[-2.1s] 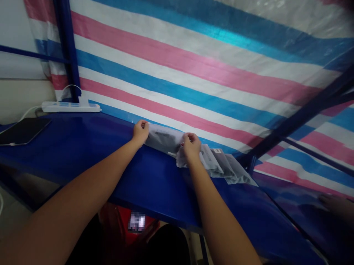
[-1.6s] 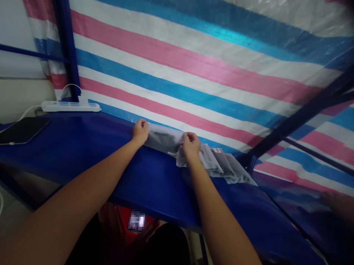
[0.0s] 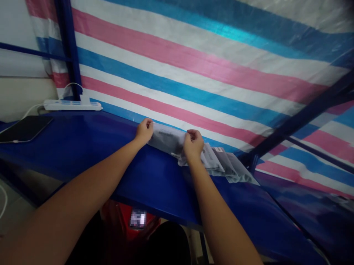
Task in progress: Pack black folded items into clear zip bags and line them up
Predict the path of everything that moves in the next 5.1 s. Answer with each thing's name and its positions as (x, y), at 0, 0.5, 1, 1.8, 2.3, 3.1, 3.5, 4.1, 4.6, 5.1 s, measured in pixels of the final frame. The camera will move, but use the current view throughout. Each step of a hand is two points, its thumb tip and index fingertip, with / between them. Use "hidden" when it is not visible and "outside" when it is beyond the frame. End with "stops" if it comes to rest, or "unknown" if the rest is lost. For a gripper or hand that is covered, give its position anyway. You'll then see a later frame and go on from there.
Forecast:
clear zip bag with black folded item: (168, 140) (167, 143) (168, 146) (162, 134) (160, 134) (152, 134) (152, 134) (164, 136) (166, 137) (167, 138)
left hand: (152, 124)/(153, 123) (164, 130)/(166, 129) (170, 132)/(171, 133) (149, 116)/(148, 116) (144, 116)/(143, 116) (171, 134)/(177, 131) (172, 133)/(174, 132) (156, 125)/(158, 125) (149, 124)/(149, 123) (150, 128)/(153, 125)
right hand: (189, 134)/(188, 132) (170, 136)/(168, 128) (174, 134)/(171, 130) (181, 133)/(178, 133) (180, 134)/(179, 134) (175, 134)/(171, 132) (175, 133)/(172, 133) (187, 131)/(185, 131) (190, 131)/(188, 131) (190, 132)/(188, 132)

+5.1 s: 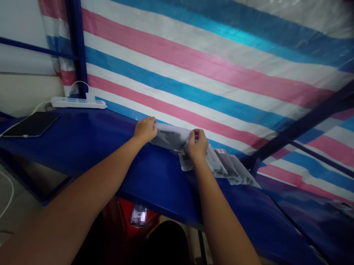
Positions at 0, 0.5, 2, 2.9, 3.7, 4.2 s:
clear zip bag with black folded item: (170, 138) (167, 137) (166, 143) stops
left hand: (153, 127)/(157, 125) (154, 126)/(153, 122) (157, 129)/(154, 132) stops
right hand: (193, 133)/(192, 133) (183, 136)/(182, 137) (181, 140)/(181, 142) stops

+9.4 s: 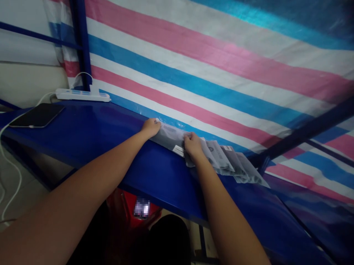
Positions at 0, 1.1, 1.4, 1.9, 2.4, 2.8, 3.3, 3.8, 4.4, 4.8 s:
clear zip bag with black folded item: (169, 138) (169, 138) (169, 138) (165, 139) (165, 157) (167, 156) (168, 154) (166, 150) stops
left hand: (159, 123)/(158, 126) (159, 123)/(158, 127) (159, 123)/(158, 127) (156, 123)/(156, 126) (173, 136)/(171, 139) (182, 139)/(179, 141) (177, 141)/(177, 138) (172, 133)/(172, 136) (169, 131)/(169, 134) (169, 131)/(169, 134)
right hand: (186, 135)/(185, 137) (186, 136)/(185, 136) (185, 136)/(185, 136) (181, 139)/(180, 138) (169, 139)/(170, 145) (177, 139)/(175, 143) unknown

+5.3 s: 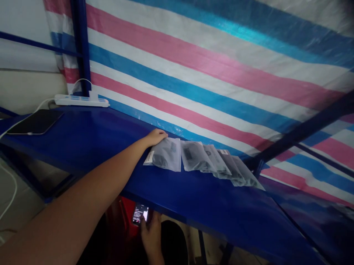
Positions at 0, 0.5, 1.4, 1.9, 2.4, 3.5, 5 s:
right hand: (144, 216)/(150, 205) (144, 215)/(148, 206) (144, 216)/(150, 206) (140, 217)/(145, 209) (140, 216)/(146, 206) (140, 218)/(142, 212) (141, 218)/(146, 207)

